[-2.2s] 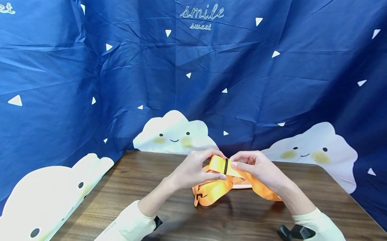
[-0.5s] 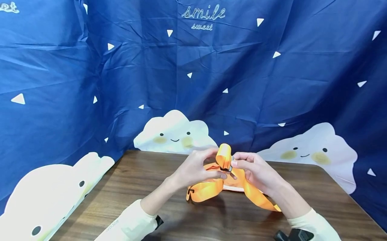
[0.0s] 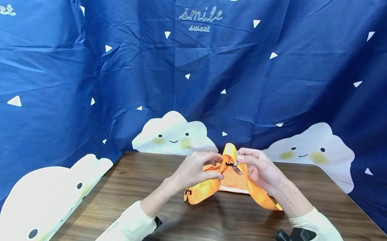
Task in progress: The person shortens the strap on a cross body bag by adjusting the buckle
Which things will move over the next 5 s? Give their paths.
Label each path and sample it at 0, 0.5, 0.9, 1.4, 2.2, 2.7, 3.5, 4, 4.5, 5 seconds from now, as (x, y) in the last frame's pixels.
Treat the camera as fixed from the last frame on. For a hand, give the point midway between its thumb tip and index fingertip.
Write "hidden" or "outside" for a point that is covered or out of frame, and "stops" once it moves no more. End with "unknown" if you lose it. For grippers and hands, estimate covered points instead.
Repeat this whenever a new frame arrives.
right hand: (242, 160) (240, 159) (248, 152) (239, 161) (235, 167) (234, 163) (235, 162) (235, 164) (238, 162) (238, 162)

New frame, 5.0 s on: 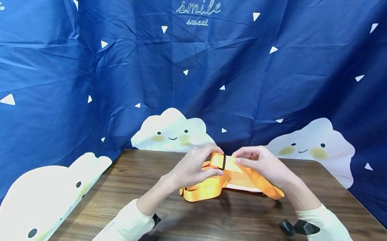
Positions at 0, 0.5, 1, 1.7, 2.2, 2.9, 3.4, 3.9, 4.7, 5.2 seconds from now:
left hand: (227, 164) (227, 165) (225, 165) (228, 166) (228, 168) (227, 172) (222, 165) (228, 165) (227, 167) (224, 164)
right hand: (238, 160) (234, 162) (235, 163) (228, 166) (234, 160) (248, 152) (246, 152) (230, 165) (230, 167) (237, 161)

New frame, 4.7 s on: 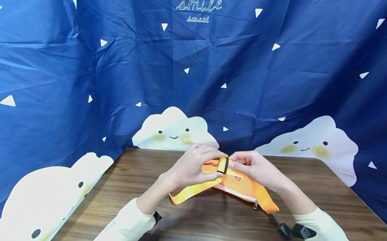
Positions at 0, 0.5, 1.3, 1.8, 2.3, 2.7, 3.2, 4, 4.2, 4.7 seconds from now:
left hand: (229, 166) (226, 163) (223, 162) (223, 163) (219, 158) (222, 162) (226, 163) (229, 168) (228, 168) (225, 170)
right hand: (232, 166) (240, 161) (235, 162) (232, 162) (235, 160) (232, 161) (228, 165) (236, 162) (241, 158) (249, 150)

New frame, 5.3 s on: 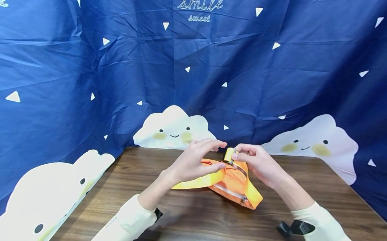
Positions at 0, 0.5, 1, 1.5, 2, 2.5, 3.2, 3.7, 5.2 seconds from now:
left hand: (229, 158) (228, 162) (232, 165) (229, 164) (230, 166) (229, 162) (230, 165) (225, 160) (230, 165)

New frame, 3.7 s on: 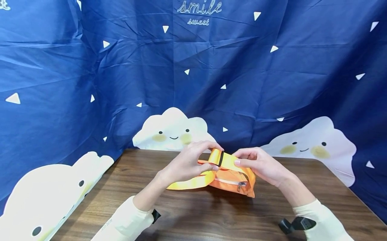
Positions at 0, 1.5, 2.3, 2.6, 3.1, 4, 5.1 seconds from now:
left hand: (224, 161) (229, 166) (228, 165) (226, 166) (223, 168) (228, 164) (226, 164)
right hand: (237, 162) (235, 164) (235, 163) (243, 156) (245, 154) (237, 167) (232, 165)

